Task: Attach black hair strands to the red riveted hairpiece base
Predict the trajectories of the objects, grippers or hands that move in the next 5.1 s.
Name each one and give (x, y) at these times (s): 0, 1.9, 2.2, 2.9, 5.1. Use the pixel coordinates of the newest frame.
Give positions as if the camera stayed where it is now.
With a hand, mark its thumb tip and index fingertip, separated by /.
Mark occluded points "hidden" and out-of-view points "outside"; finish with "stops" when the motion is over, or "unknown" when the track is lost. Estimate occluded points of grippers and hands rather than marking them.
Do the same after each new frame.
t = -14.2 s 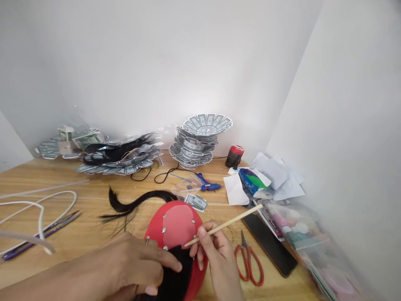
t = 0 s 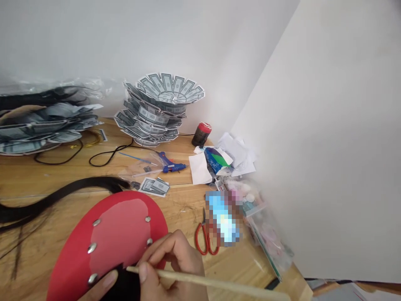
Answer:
thin wooden stick: (204, 282) (184, 237) (181, 236) (174, 240) hidden
right hand: (139, 264)/(147, 266) (158, 239)/(152, 247) (158, 239)/(153, 245) (158, 234)/(157, 246) unknown

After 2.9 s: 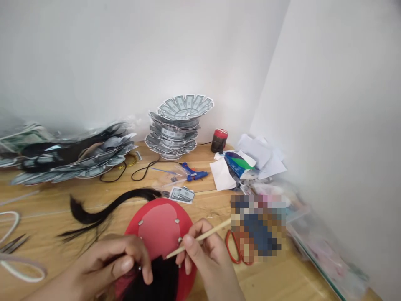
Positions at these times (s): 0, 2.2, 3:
thin wooden stick: (200, 238) hidden (216, 237)

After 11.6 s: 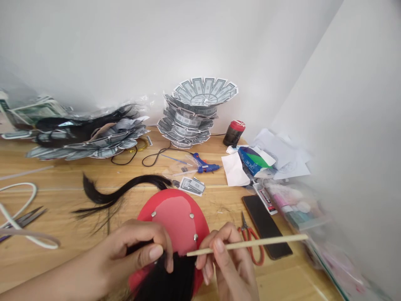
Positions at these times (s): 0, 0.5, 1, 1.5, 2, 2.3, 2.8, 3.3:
thin wooden stick: (246, 244) (250, 255) (245, 248) (242, 243) (244, 241) (248, 242) (276, 237) (218, 261)
small bunch of black hair strands: (133, 253) (130, 259) (128, 260) (129, 262) (128, 264) (104, 219) (82, 186) (105, 212)
left hand: (169, 245)/(167, 270) (167, 230)/(166, 255) (167, 228)/(164, 255) (166, 233)/(161, 257) (167, 233)/(163, 260) (138, 175)/(141, 189) (103, 150)/(111, 161) (130, 178)/(131, 193)
right hand: (216, 237)/(212, 254) (211, 240)/(204, 256) unknown

